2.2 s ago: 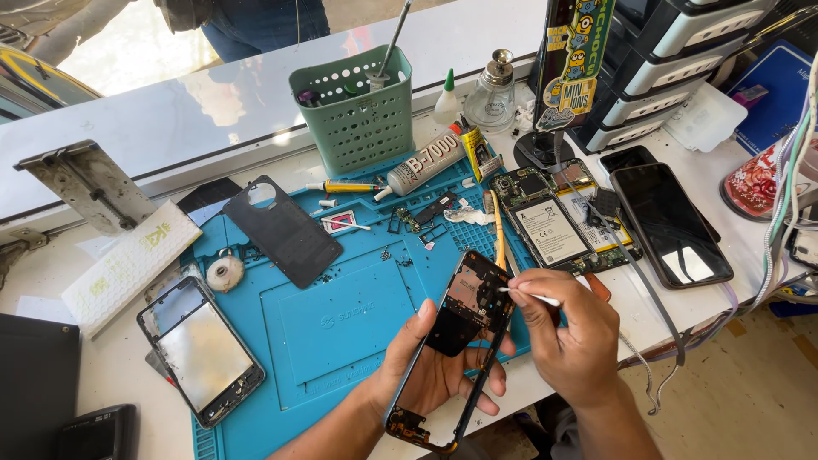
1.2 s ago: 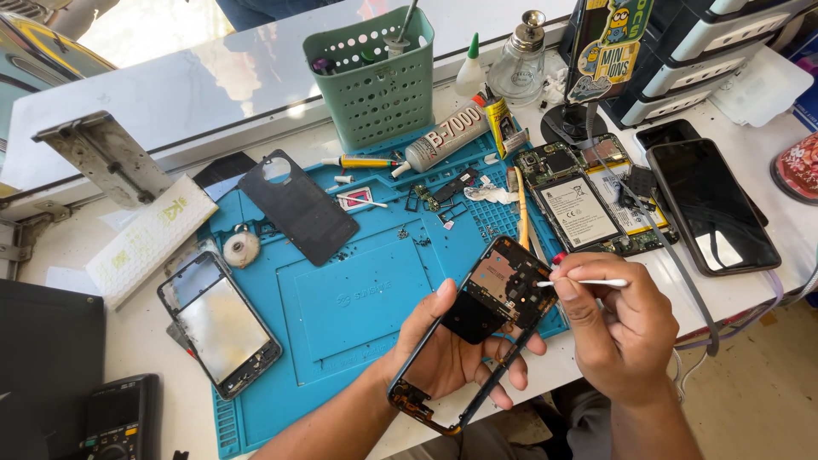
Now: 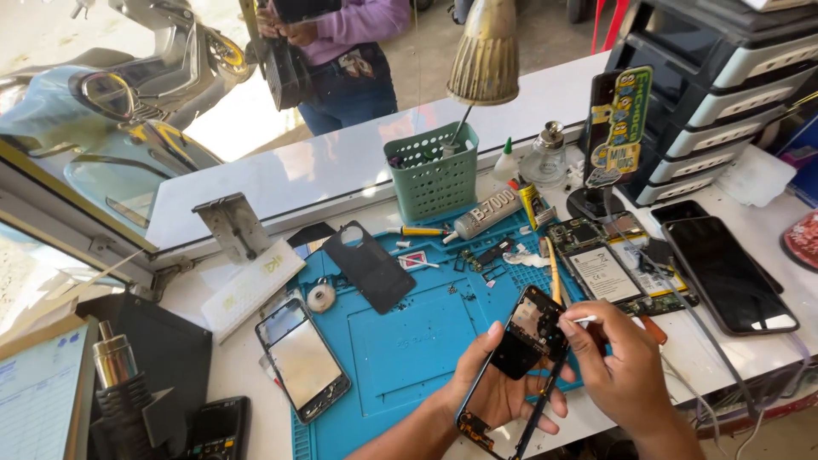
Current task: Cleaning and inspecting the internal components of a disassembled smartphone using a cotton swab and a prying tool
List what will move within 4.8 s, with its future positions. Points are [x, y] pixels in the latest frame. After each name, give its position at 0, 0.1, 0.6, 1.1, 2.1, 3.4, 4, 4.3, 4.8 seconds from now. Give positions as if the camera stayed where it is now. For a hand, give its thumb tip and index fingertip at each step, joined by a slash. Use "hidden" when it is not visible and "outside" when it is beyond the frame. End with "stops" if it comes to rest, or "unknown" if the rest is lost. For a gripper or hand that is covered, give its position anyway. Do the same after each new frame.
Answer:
white cotton swab: [584, 319] [588, 317] [582, 318] [577, 319] [611, 327] [604, 325] [606, 322] [602, 320] [639, 314]
right hand: [570, 327]/[568, 316] [573, 323]/[571, 315] [569, 325]/[566, 318] [567, 325]/[562, 316] [596, 325]/[602, 322] [581, 323]/[586, 315] [595, 316]/[594, 311] [590, 316]/[588, 315] [618, 316]/[628, 316]

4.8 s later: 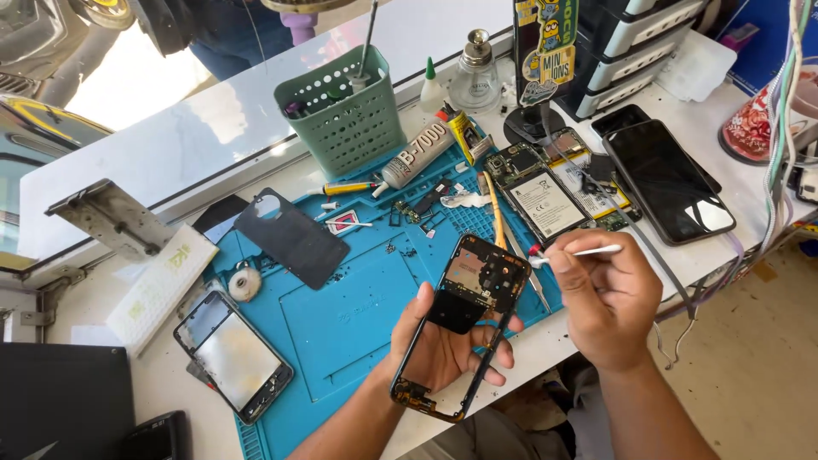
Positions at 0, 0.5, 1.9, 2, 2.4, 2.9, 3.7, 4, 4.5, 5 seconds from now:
white cotton swab: [576, 253] [555, 266] [538, 278] [535, 279] [542, 280] [541, 280] [580, 259] [591, 265] [550, 280] [544, 279]
right hand: [555, 258]/[566, 256] [541, 270]/[546, 261] [516, 268]/[515, 268] [516, 270]/[514, 271] [523, 273]/[526, 269] [522, 274]/[524, 271] [565, 264]/[573, 261] [574, 269]/[584, 267] [533, 280]/[540, 276] [526, 282]/[533, 276]

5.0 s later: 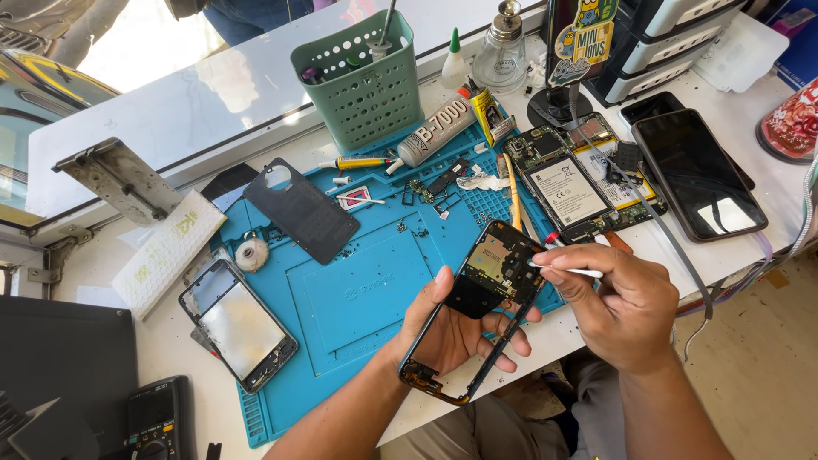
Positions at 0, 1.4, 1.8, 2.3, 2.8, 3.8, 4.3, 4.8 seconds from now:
black smartphone mid-frame: [474, 312] [480, 313] [479, 309] [479, 311] [484, 315] [553, 353] [548, 349] [540, 344]
white cotton swab: [567, 268] [574, 262] [564, 260] [575, 255] [619, 259] [694, 219] stops
left hand: [448, 272]/[526, 268] [452, 276]/[527, 272] [455, 272]/[527, 274] [452, 271]/[530, 277] [453, 287]/[531, 285] [579, 403]/[580, 336] [578, 400]/[577, 328] [567, 385]/[573, 320]
right hand: [548, 270]/[557, 264] [555, 261]/[567, 257] [548, 253]/[554, 252] [559, 250]/[570, 246] [601, 257]/[613, 257] [683, 218]/[690, 221] [684, 223]/[690, 224] [678, 224]/[691, 227]

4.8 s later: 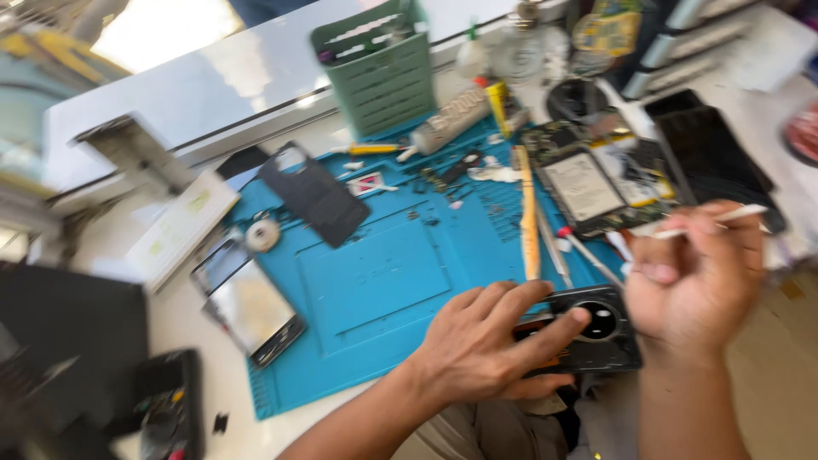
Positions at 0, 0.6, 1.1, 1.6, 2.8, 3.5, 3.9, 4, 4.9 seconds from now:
black smartphone mid-frame: [547, 335] [427, 264] [446, 249] [244, 188] [228, 212] [240, 218] [240, 227] [240, 227] [233, 220]
white cotton swab: [708, 222] [687, 236] [702, 235] [688, 235] [743, 229] [628, 228] [610, 242] [627, 233] [657, 219]
left hand: [573, 376]/[582, 312] [411, 271]/[445, 199] [421, 236]/[469, 194] [294, 193]/[236, 138] [273, 216]/[209, 166] [269, 215]/[208, 173] [293, 225]/[237, 168] [327, 232]/[270, 169] [266, 203]/[205, 175]
right hand: [695, 221]/[708, 225] [697, 225]/[706, 218] [718, 219]/[712, 240] [700, 222]/[702, 235] [730, 230]/[755, 213] [619, 237]/[616, 222] [611, 253]/[611, 244] [625, 246]/[629, 232] [646, 227]/[646, 225]

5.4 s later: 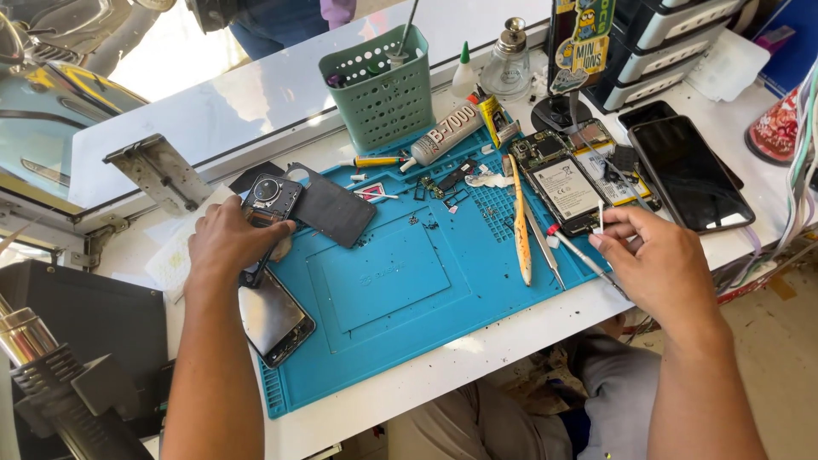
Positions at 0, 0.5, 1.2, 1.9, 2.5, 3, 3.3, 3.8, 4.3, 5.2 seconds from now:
black smartphone mid-frame: [259, 227] [328, 210] [456, 229] [488, 210] [493, 217] [498, 217] [501, 216] [499, 221] [496, 211] [499, 231]
white cotton swab: [601, 220] [589, 223] [610, 233] [565, 375] [520, 363] [533, 350] [527, 352] [538, 355] [582, 355] [550, 337]
left hand: [289, 221]/[248, 215] [303, 218]/[345, 172] [383, 265]/[492, 189] [418, 217]/[546, 169] [428, 223]/[554, 174] [446, 221]/[544, 174] [450, 220]/[548, 174] [438, 214]/[555, 178] [438, 232]/[548, 177] [434, 281]/[545, 214]
right hand: [597, 239]/[602, 218] [589, 242]/[593, 224] [598, 239]/[606, 236] [557, 393]/[566, 365] [507, 365]/[519, 355] [512, 337]/[538, 340] [508, 337]/[533, 340] [516, 338]/[542, 344] [566, 352]/[574, 343] [530, 325]/[543, 323]

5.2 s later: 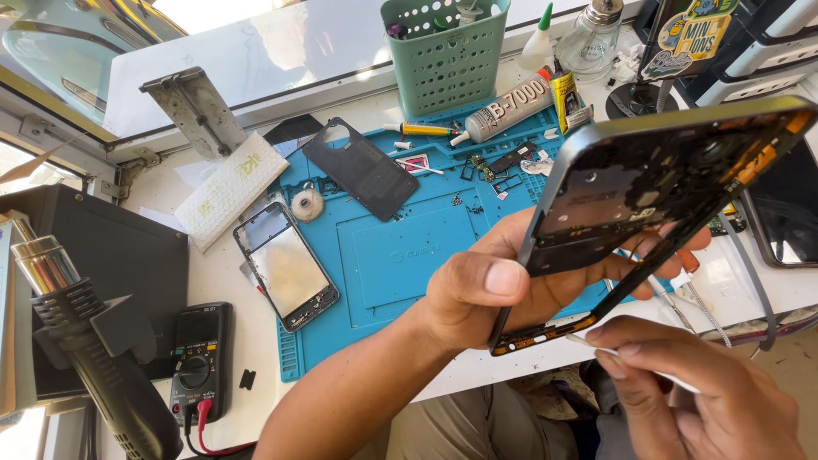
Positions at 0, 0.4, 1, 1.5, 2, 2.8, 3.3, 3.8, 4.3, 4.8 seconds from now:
black smartphone mid-frame: [626, 236] [623, 233] [624, 231] [601, 229] [590, 225] [580, 216] [582, 212] [578, 203] [586, 199] [602, 205]
white cotton swab: [634, 364] [624, 348] [600, 324] [596, 313] [609, 326] [622, 322] outside outside [697, 298] [685, 294]
left hand: [524, 283]/[663, 220] [525, 285]/[661, 212] [531, 284]/[648, 222] [542, 270]/[631, 188] [538, 264]/[623, 178] [529, 261]/[612, 160] [526, 258]/[623, 150] [538, 225]/[618, 136] [558, 224]/[635, 139] [573, 235]/[653, 149]
right hand: [607, 345]/[629, 346] [606, 330]/[616, 336] [606, 314]/[615, 318] [591, 314]/[602, 313] [588, 315]/[597, 312] [599, 315]/[609, 312] outside [788, 259]/outside [674, 300]/[695, 277] [658, 299]/[683, 276]

